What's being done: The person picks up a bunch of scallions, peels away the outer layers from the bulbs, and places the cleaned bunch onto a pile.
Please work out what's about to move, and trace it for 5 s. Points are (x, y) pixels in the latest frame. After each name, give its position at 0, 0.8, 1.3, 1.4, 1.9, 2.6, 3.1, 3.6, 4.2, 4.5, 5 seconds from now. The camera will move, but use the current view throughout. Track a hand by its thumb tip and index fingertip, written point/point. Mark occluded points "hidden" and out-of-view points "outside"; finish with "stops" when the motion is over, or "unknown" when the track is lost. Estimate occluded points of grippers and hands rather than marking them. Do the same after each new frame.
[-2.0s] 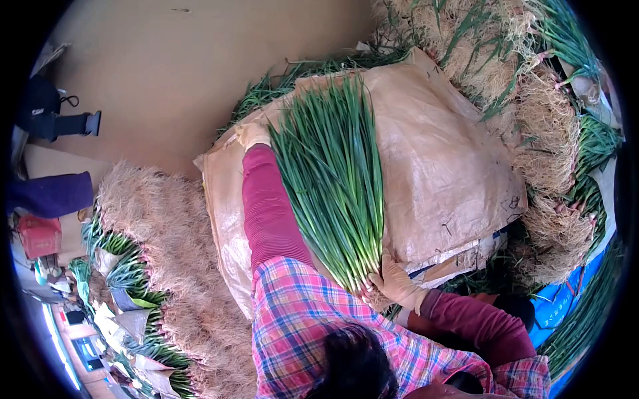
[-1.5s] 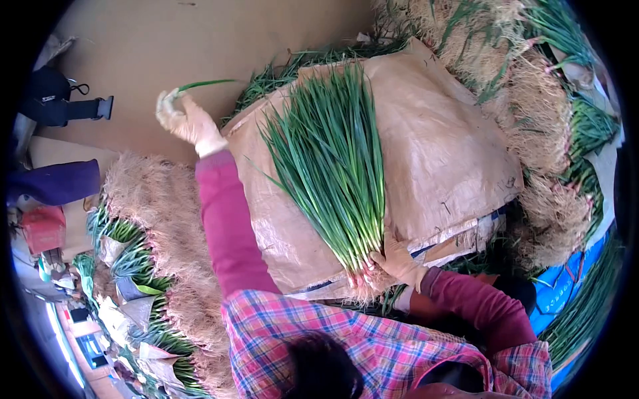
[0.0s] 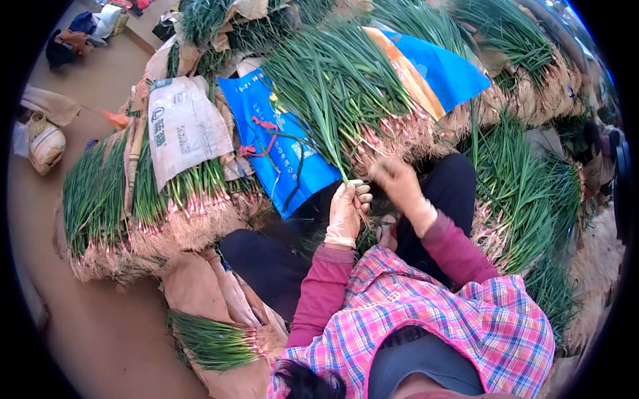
bunch of scallions: (337, 160) (281, 176) (269, 185) (281, 179) (288, 189) (265, 196) (288, 191) (282, 195) (280, 195) (270, 203) (285, 199)
left hand: (351, 180)/(361, 177) (315, 193)/(322, 186) (307, 200)/(309, 194) (312, 202)/(313, 195) (309, 208)/(319, 206) (290, 210)/(289, 199) (317, 210)/(317, 208) (299, 214)/(306, 203) (310, 210)/(306, 204) (298, 211)/(292, 207) (315, 210)/(309, 207)
right hand: (373, 166)/(373, 164) (354, 159)/(357, 146) (342, 176)/(336, 180) (325, 209)/(323, 209) (306, 186)/(306, 187) (337, 248)/(339, 243) (316, 194)/(312, 193) (328, 179)/(333, 184) (334, 190)/(334, 187) (342, 235)/(341, 233) (317, 199)/(317, 198)

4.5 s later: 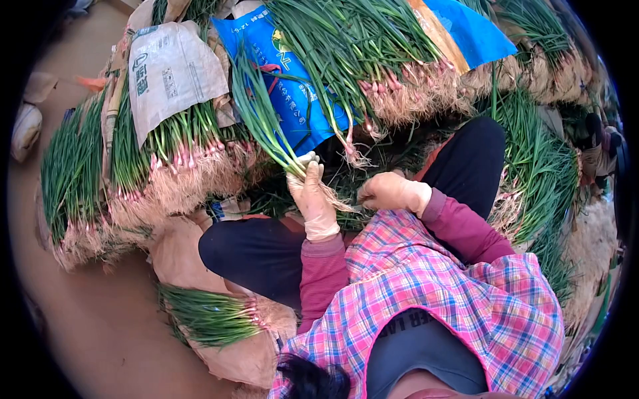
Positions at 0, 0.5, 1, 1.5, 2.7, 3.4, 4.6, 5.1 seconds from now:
bunch of scallions: (280, 150) (299, 144) (300, 146) (306, 149) (309, 143) (283, 152) (300, 152) (307, 135)
left hand: (315, 159)/(306, 155) (337, 158)/(329, 155) (334, 163)/(331, 159) (330, 173)/(333, 154) (347, 167)/(339, 159) (324, 165)/(311, 151) (334, 167)/(326, 162) (347, 157)/(340, 145)
right hand: (363, 189)/(360, 186) (337, 145)/(336, 144) (339, 127)/(337, 131) (361, 115)/(354, 124) (341, 131)/(340, 130) (357, 127)/(359, 128) (357, 125)/(359, 134) (371, 87)/(381, 91)

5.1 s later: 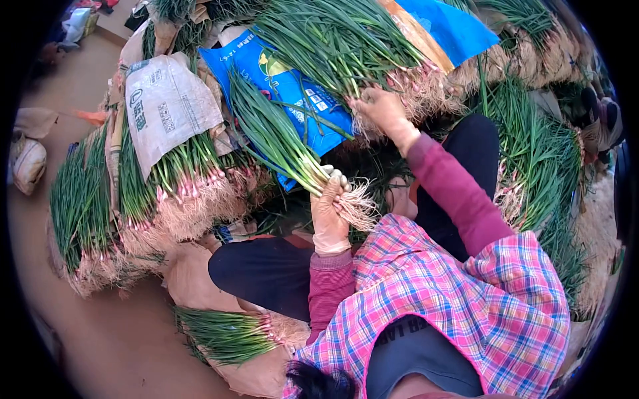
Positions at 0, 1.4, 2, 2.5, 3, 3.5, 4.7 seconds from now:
bunch of scallions: (298, 158) (277, 179) (298, 161) (301, 162) (296, 163) (305, 163) (298, 171)
left hand: (337, 175)/(330, 164) (305, 213)/(298, 174) (346, 179)/(341, 172) (347, 180)/(341, 172) (336, 181)/(330, 164) (351, 178)/(347, 171) (338, 190)/(338, 182)
right hand: (356, 102)/(367, 104) (355, 187)/(355, 183) (341, 151)/(339, 146) (342, 137)/(341, 140) (375, 94)/(380, 90) (363, 145)/(362, 142) (328, 143)/(322, 161)

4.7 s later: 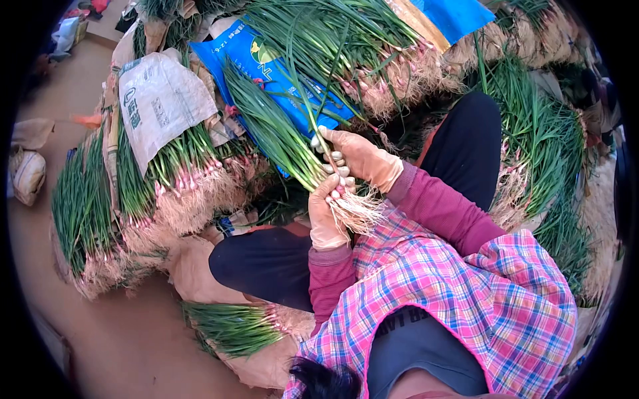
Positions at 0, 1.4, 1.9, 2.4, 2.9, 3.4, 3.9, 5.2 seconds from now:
bunch of scallions: (294, 155) (282, 156) (300, 149) (275, 154) (300, 150) (300, 151) (293, 153) (271, 156)
left hand: (336, 173)/(335, 164) (325, 177)/(312, 153) (339, 170)/(335, 157) (319, 179)/(310, 153) (348, 169)/(340, 154) (346, 172)/(338, 159) (334, 175)/(326, 153) (322, 177)/(311, 160)
right hand: (323, 125)/(319, 144) (358, 89)/(368, 85) (328, 140)/(327, 147) (349, 86)/(358, 81) (345, 137)/(349, 138) (333, 133)/(330, 137) (357, 118)/(359, 119) (333, 89)/(342, 87)

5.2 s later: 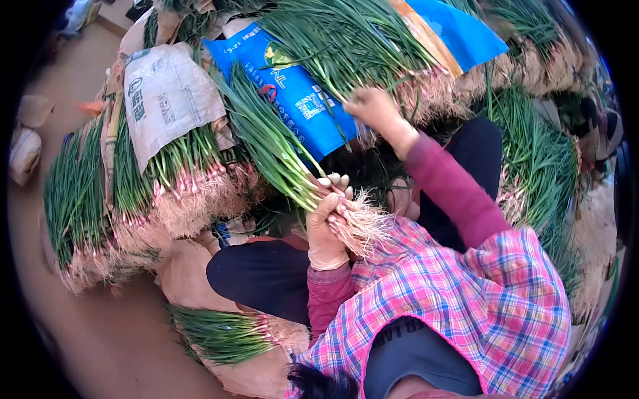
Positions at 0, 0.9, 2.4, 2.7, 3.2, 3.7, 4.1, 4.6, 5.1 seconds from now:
bunch of scallions: (286, 168) (304, 173) (324, 163) (325, 165) (294, 177) (298, 168) (310, 167) (303, 169) (301, 175)
left hand: (336, 194)/(325, 176) (344, 200)/(339, 183) (369, 191)/(366, 176) (372, 194)/(366, 181) (341, 201)/(337, 185) (340, 190)/(337, 170) (351, 190)/(348, 172) (354, 196)/(351, 183) (343, 198)/(336, 175)
right hand: (349, 105)/(357, 104) (346, 131)/(343, 136) (383, 159)/(377, 157) (367, 152)/(360, 155) (341, 154)/(341, 149) (365, 120)/(367, 118) (368, 185)/(367, 176) (335, 151)/(337, 145) (351, 161)/(355, 155)

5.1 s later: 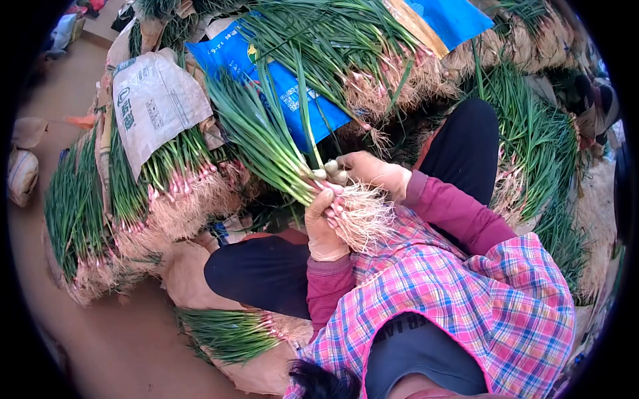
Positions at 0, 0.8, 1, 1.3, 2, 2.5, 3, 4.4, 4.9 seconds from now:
bunch of scallions: (286, 165) (303, 158) (301, 162) (265, 169) (277, 156) (292, 158) (295, 159) (280, 163) (285, 162)
left hand: (330, 185)/(322, 162) (354, 180)/(345, 162) (346, 185)/(339, 168) (312, 201)/(302, 174) (316, 189)/(312, 156) (334, 180)/(330, 156) (343, 181)/(339, 170) (324, 179)/(322, 160) (329, 183)/(328, 170)
right hand: (338, 147)/(343, 141) (332, 134)/(332, 138) (351, 125)/(346, 126) (350, 107)/(353, 102) (338, 107)/(346, 102) (349, 167)/(350, 170) (335, 151)/(332, 149) (350, 157)/(346, 146) (338, 118)/(339, 123)

